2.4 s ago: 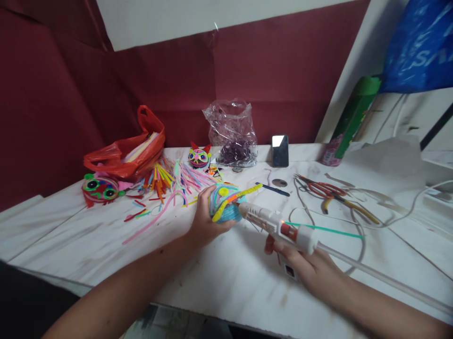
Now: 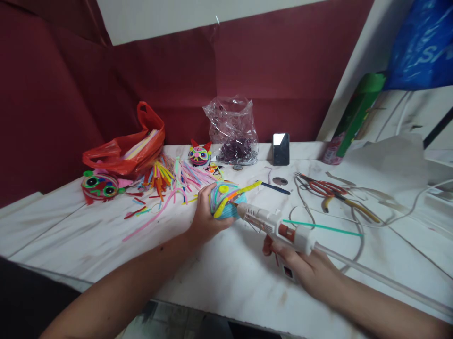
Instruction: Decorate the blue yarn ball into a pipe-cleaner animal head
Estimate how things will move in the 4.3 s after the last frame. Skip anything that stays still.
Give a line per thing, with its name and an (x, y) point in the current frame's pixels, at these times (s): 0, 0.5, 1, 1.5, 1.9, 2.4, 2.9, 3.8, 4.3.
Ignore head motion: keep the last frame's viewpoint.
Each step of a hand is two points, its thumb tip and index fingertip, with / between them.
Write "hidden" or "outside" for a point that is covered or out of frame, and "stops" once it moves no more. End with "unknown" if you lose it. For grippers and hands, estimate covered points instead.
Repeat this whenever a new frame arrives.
white hot glue gun: (277, 228) (279, 226) (277, 227) (279, 226) (280, 226) (282, 226) (279, 228) (279, 228) (288, 219)
right hand: (274, 240)/(268, 255) (275, 239)/(269, 251) (273, 240)/(268, 254) (277, 239)/(270, 255) (277, 239)/(270, 254) (276, 236)/(269, 250) (275, 240)/(268, 253) (277, 240)/(269, 257) (280, 227)/(275, 234)

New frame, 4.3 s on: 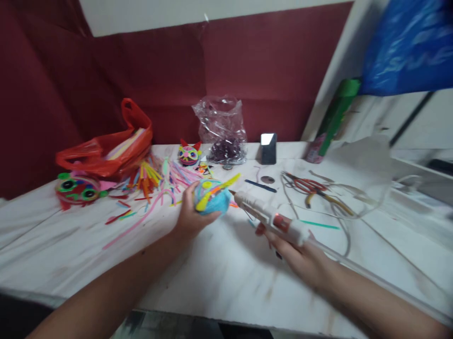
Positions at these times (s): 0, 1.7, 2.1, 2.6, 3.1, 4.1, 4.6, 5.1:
blue yarn ball head with yellow ears: (212, 198) (213, 200) (216, 203) (217, 203) (208, 196) (194, 192) (197, 195) (203, 203)
white hot glue gun: (272, 218) (291, 218) stops
red-handled scissors: hidden (252, 226) (246, 227) (251, 232) (323, 193) (329, 210) stops
short orange pipe cleaner: (233, 205) (233, 205) (233, 205) (233, 205) (233, 205) (233, 205) (226, 205) (227, 193)
left hand: (217, 211)/(197, 183) (220, 217)/(200, 185) (222, 220)/(203, 187) (223, 221)/(206, 187) (211, 201)/(194, 180) (197, 192)/(184, 179) (200, 195)/(187, 181) (204, 205)/(198, 187)
right hand: (265, 226)/(261, 233) (261, 226)/(252, 211) (254, 223)/(249, 209) (259, 231)/(246, 218) (318, 192)/(321, 193) (231, 201)/(229, 197) (229, 207)/(230, 208) (236, 198)/(233, 200)

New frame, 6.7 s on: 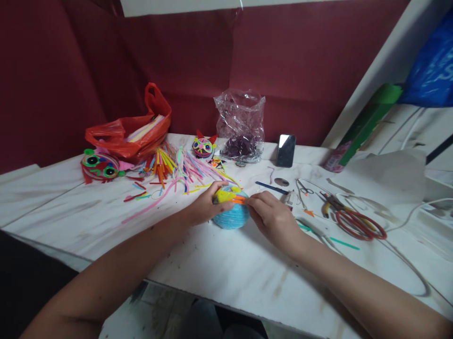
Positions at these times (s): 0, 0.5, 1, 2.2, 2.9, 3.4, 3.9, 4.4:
blue yarn ball head with yellow ears: (231, 209) (230, 209) (229, 209) (227, 207) (228, 202) (226, 201) (230, 201) (232, 202)
short orange pipe cleaner: (239, 202) (239, 201) (236, 202) (231, 198) (228, 194) (226, 194) (230, 200) (236, 199)
left hand: (234, 206)/(229, 185) (234, 203)/(229, 186) (233, 203)/(228, 187) (225, 197)/(221, 184) (229, 209)/(221, 177) (227, 209)/(222, 180) (233, 216)/(226, 179) (236, 215)/(227, 181)
right hand: (251, 207)/(241, 206) (252, 210)/(242, 207) (249, 210)/(242, 205) (253, 211)/(243, 203) (257, 201)/(254, 200) (257, 201)/(257, 216) (248, 216)/(236, 201) (245, 217)/(232, 203)

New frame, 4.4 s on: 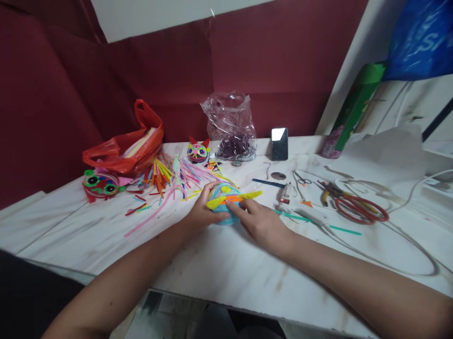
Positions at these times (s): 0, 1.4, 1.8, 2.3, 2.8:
blue yarn ball head with yellow ears: (226, 203) (223, 201) (223, 202) (220, 199) (211, 192)
short orange pipe cleaner: (232, 200) (225, 195) (226, 197) (224, 198) (208, 182)
left hand: (230, 216)/(220, 184) (224, 210)/(216, 182) (225, 213)/(218, 183) (223, 211)/(211, 179) (209, 194)/(201, 176)
right hand: (241, 216)/(227, 205) (249, 208)/(240, 202) (245, 213)/(233, 200) (251, 193)/(257, 202) (280, 173)/(276, 173)

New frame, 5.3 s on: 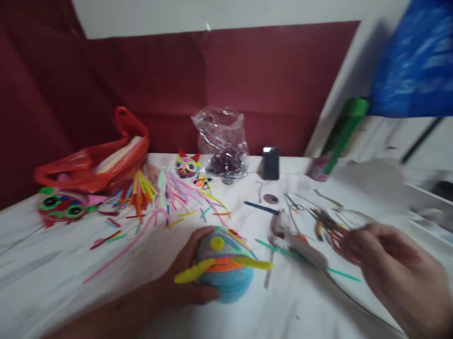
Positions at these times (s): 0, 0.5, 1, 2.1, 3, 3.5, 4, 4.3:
blue yarn ball head with yellow ears: (225, 266) (231, 260) (229, 255) (257, 218) (255, 222) (256, 222) (238, 236) (239, 237)
short orange pipe cleaner: (224, 267) (233, 261) (231, 257) (259, 215) (257, 219) (259, 218) (239, 231) (242, 238)
left hand: (215, 303)/(214, 232) (223, 299)/(217, 227) (218, 297)/(218, 225) (155, 185)/(160, 183) (159, 199)/(165, 198) (157, 191)/(168, 189) (234, 237)/(232, 222) (240, 237)/(234, 219)

